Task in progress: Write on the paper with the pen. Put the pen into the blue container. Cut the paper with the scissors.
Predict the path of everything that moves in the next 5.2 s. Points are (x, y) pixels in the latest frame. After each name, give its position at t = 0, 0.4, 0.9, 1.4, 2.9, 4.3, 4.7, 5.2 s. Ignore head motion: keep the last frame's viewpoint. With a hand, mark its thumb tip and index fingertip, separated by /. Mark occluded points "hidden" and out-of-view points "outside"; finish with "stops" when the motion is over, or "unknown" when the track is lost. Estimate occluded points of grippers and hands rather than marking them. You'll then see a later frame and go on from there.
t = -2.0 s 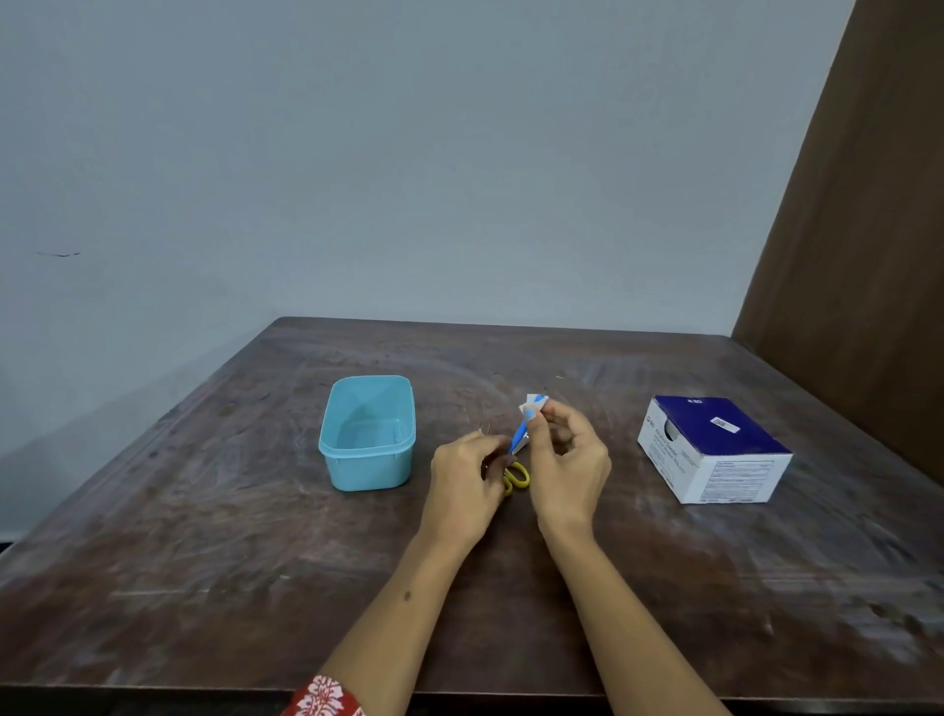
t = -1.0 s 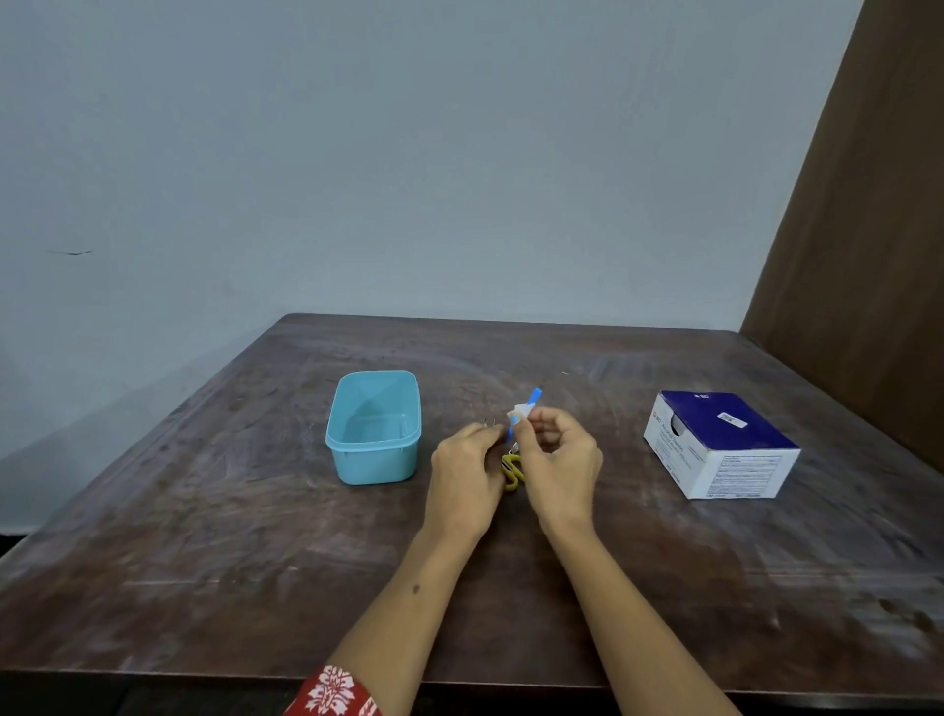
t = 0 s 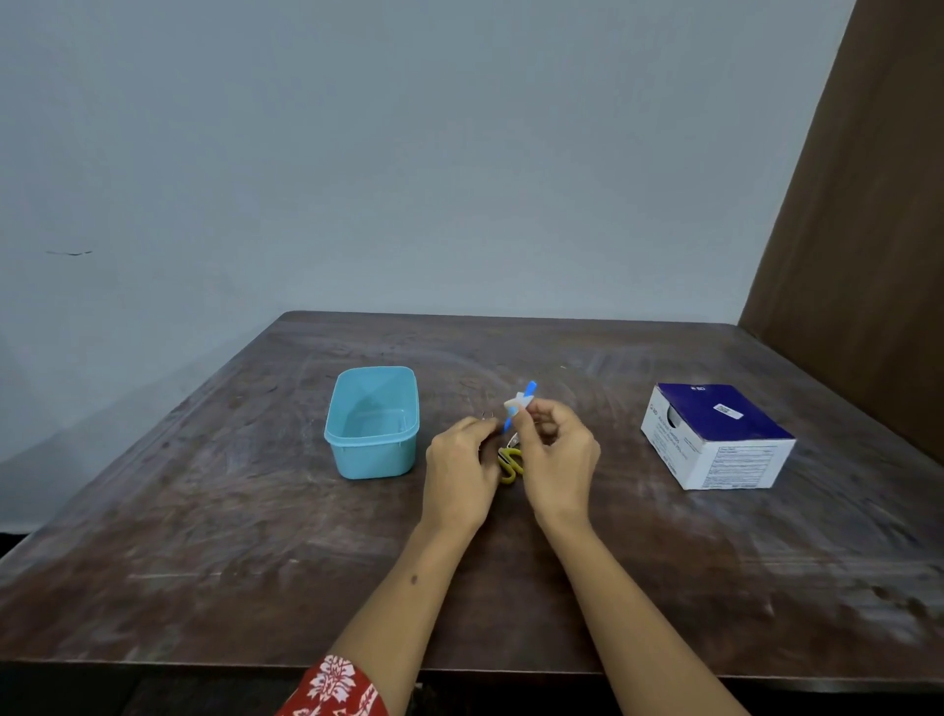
blue plastic manicure stick: (519, 406) (521, 408) (520, 413) (519, 402) (532, 421) (403, 425) stops
small white wipe: (516, 403) (521, 402) (526, 399) (511, 408) (577, 387) (565, 407) (564, 406) (575, 408)
left hand: (490, 438)/(507, 422) (494, 440)/(510, 423) (497, 443)/(514, 428) (494, 440)/(509, 421) (502, 439)/(511, 422) (389, 417)/(371, 411) (397, 364)/(399, 371) (519, 426)/(524, 426)
right hand: (516, 404)/(519, 405) (520, 402)/(522, 405) (522, 401)/(526, 402) (507, 409)/(513, 411) (583, 387)/(581, 385) (569, 405)/(572, 408) (571, 404)/(569, 406) (578, 409)/(582, 396)

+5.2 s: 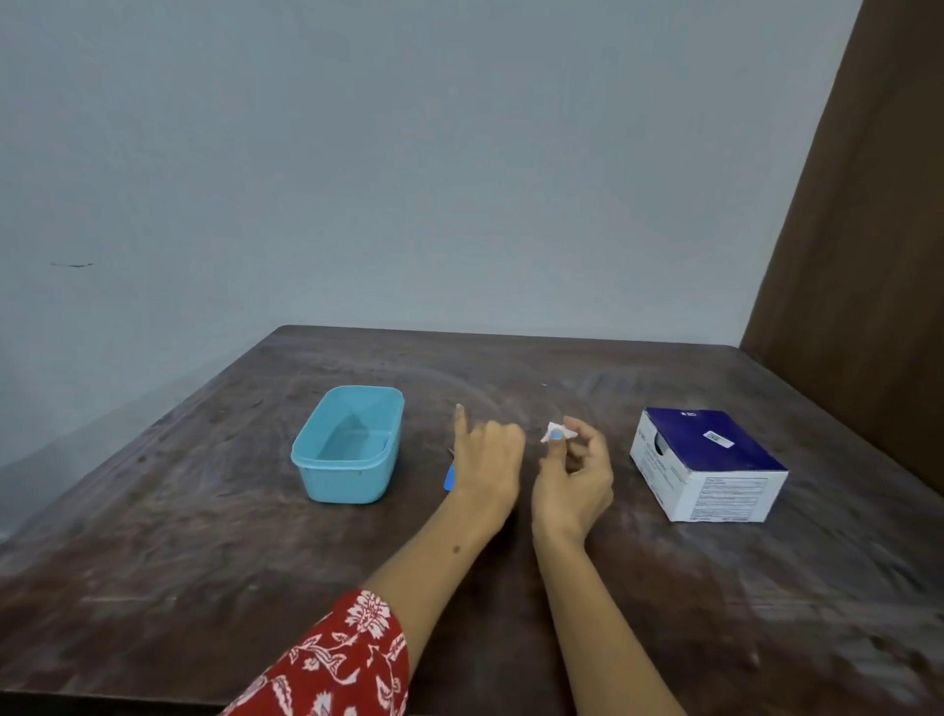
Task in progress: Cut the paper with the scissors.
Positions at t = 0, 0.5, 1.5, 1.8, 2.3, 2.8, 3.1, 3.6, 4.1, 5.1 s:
small white wipe: (558, 433) (513, 437) (486, 433) (474, 435) (469, 439) (481, 432) (480, 433) (483, 432) (480, 434) (478, 451)
metal nail clipper: (492, 451) (482, 444) (480, 442) (473, 439) (475, 434) (475, 456) (474, 454) (475, 455) (475, 453) (468, 445)
left hand: (501, 449)/(507, 449) (480, 453)/(482, 431) (484, 460)/(484, 441) (478, 455)/(475, 446) (471, 460)/(479, 447) (472, 462)/(480, 449) (471, 461)/(482, 449) (470, 462)/(481, 446) (471, 462)/(480, 448) (465, 437)/(465, 427)
right hand: (560, 433)/(564, 420) (525, 436)/(519, 427) (490, 440)/(488, 428) (490, 450)/(477, 431) (477, 446)/(477, 431) (482, 441)/(483, 428) (481, 438)/(481, 432) (485, 439)/(487, 425) (480, 439)/(477, 433) (487, 452)/(479, 440)

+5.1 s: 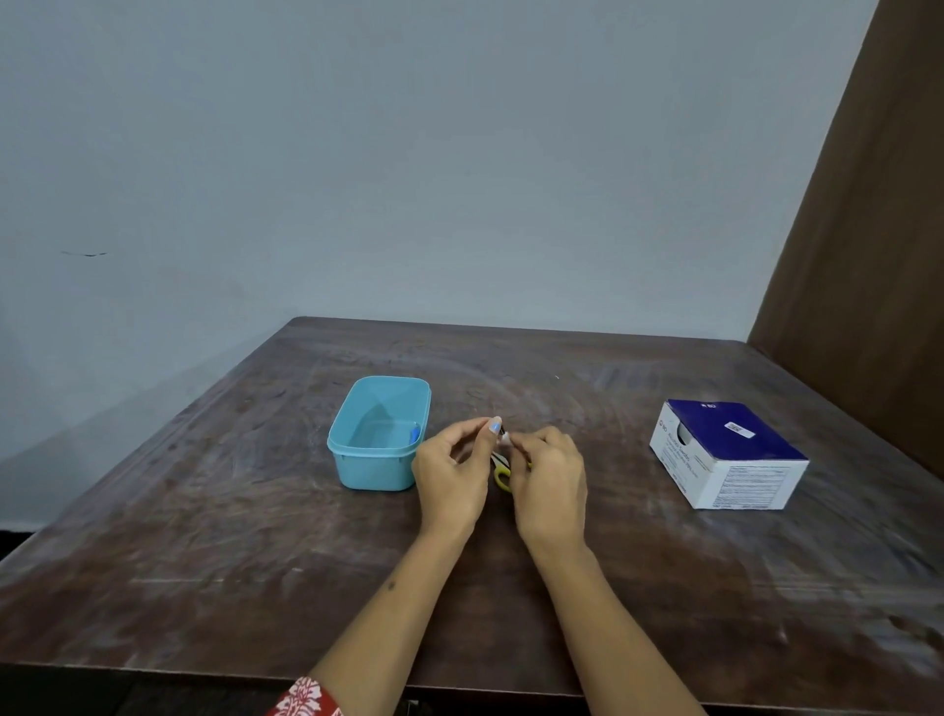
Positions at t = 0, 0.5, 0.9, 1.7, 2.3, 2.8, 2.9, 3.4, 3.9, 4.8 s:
small white wipe: (506, 438) (505, 432) (510, 439) (508, 427) (508, 425) (514, 422) (515, 421) (518, 422) (513, 430) (518, 422)
left hand: (495, 425)/(495, 415) (495, 424)/(493, 408) (502, 428)/(496, 406) (495, 450)/(501, 404) (500, 449)/(508, 416) (503, 450)/(511, 433) (502, 450)/(512, 434) (504, 453)/(514, 432) (498, 453)/(508, 434) (504, 463)/(507, 432)
right hand: (515, 440)/(506, 428) (511, 450)/(508, 444) (522, 455)/(512, 447) (518, 437)/(503, 416) (514, 435)/(508, 417) (512, 430)/(511, 420) (513, 431)/(512, 420) (515, 429)/(514, 421) (511, 434)/(510, 430) (520, 429)/(520, 417)

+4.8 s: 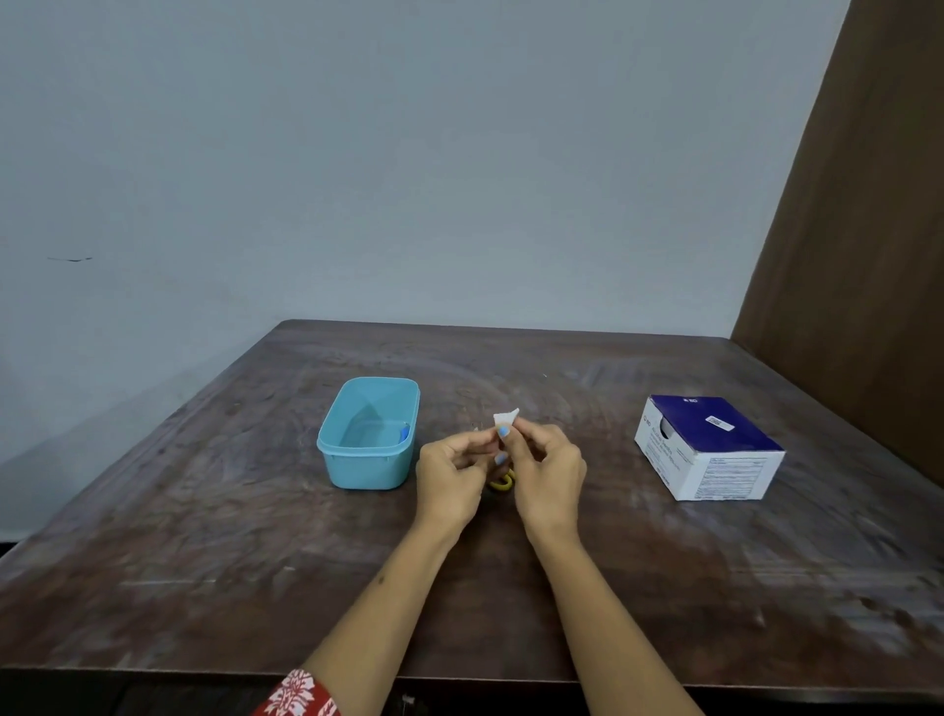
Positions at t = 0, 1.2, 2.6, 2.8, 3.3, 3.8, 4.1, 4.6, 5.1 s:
small white wipe: (506, 421) (498, 429) (502, 426) (506, 419) (501, 426) (496, 433) (493, 432) (504, 445) (500, 440)
left hand: (493, 461)/(496, 431) (483, 459)/(492, 432) (490, 458)/(497, 431) (496, 456)/(499, 430) (489, 420)/(492, 413) (483, 422)/(482, 408) stops
right hand: (508, 428)/(508, 416) (500, 434)/(499, 426) (504, 429)/(501, 424) (507, 423)/(508, 416) (497, 437)/(494, 426) (494, 442)/(500, 429) (493, 446)/(496, 435) (499, 452)/(505, 448) (500, 447)/(502, 444)

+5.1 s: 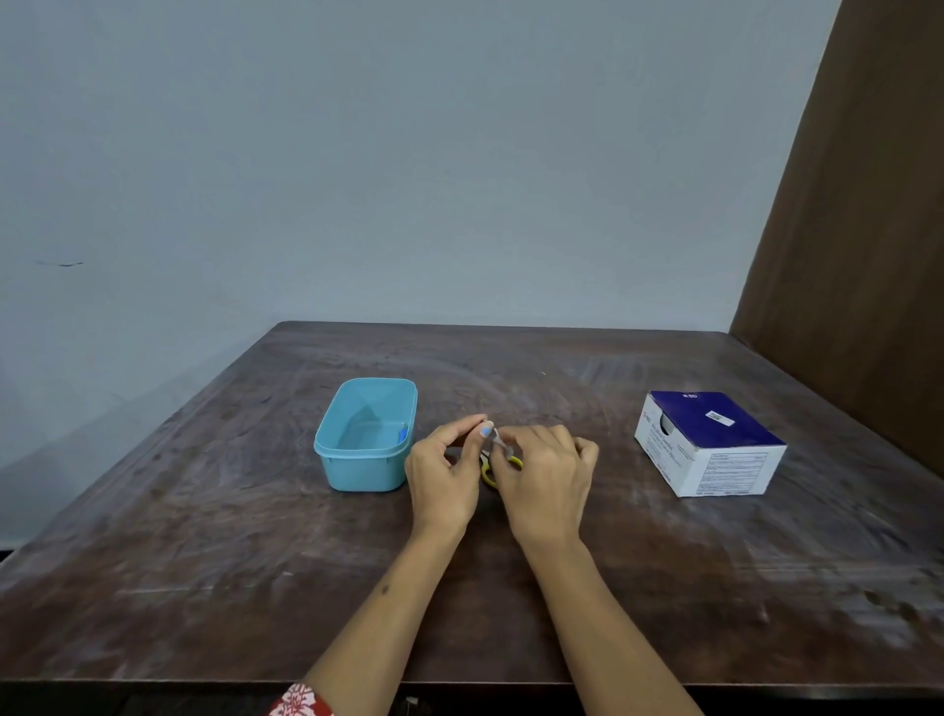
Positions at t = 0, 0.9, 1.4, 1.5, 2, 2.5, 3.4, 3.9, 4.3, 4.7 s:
small white wipe: (499, 440) (506, 450) (498, 442) (506, 452) (496, 441) (506, 452) (505, 444) (504, 440) (503, 440) (530, 427)
metal nail clipper: (494, 433) (498, 440) (497, 439) (497, 439) (497, 440) (497, 441) (494, 426) (383, 390) (387, 404) (391, 418)
left hand: (480, 425)/(481, 411) (485, 427)/(483, 415) (483, 428)/(483, 415) (482, 426)/(482, 415) (483, 429)/(480, 415) (486, 426)/(482, 415) (499, 434)/(493, 412) (395, 375)/(381, 368) (386, 432)/(367, 418) (400, 363)/(408, 372)
right hand: (499, 447)/(501, 443) (500, 455)/(502, 452) (494, 451)/(497, 445) (500, 457)/(502, 453) (492, 451)/(494, 440) (502, 455)/(502, 452) (500, 450)/(500, 451) (505, 455)/(504, 448) (503, 451)/(504, 443) (534, 425)/(535, 417)

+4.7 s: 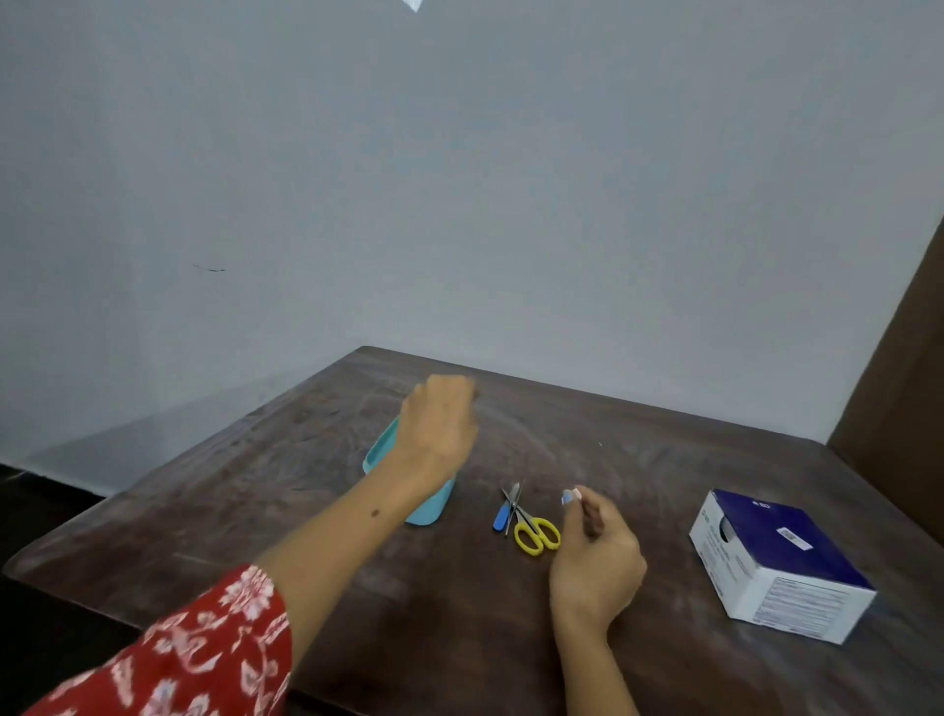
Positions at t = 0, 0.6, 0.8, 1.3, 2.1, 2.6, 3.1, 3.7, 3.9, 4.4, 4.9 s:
small white wipe: (572, 496) (582, 499) (583, 499) (586, 477) (581, 460) (551, 453) (568, 447) (548, 457) (568, 450) (550, 460) (557, 455)
metal nail clipper: (438, 455) (439, 476) stops
slim metal tweezers: (510, 517) (534, 487) (543, 477) (563, 452) (569, 454) (548, 444) (565, 457) (551, 448) (565, 461) (556, 449) (561, 453)
left hand: (456, 404)/(462, 414) (516, 500)/(506, 496) (510, 498)/(508, 494) (545, 470)/(552, 461) (553, 484)/(564, 470) (542, 476)/(553, 466) (546, 484)/(558, 480) (534, 479)/(552, 473) (545, 493)/(559, 489) (534, 481)/(553, 471) (540, 486)/(558, 479)
right hand: (577, 495)/(580, 487) (592, 500)/(592, 488) (594, 505)/(589, 492) (585, 472)/(587, 466) (573, 460)/(594, 452) (567, 467)/(572, 438) (562, 451)/(566, 449) (546, 459)/(546, 458) (562, 454)/(564, 452) (545, 461)/(544, 459) (550, 455)/(553, 457)

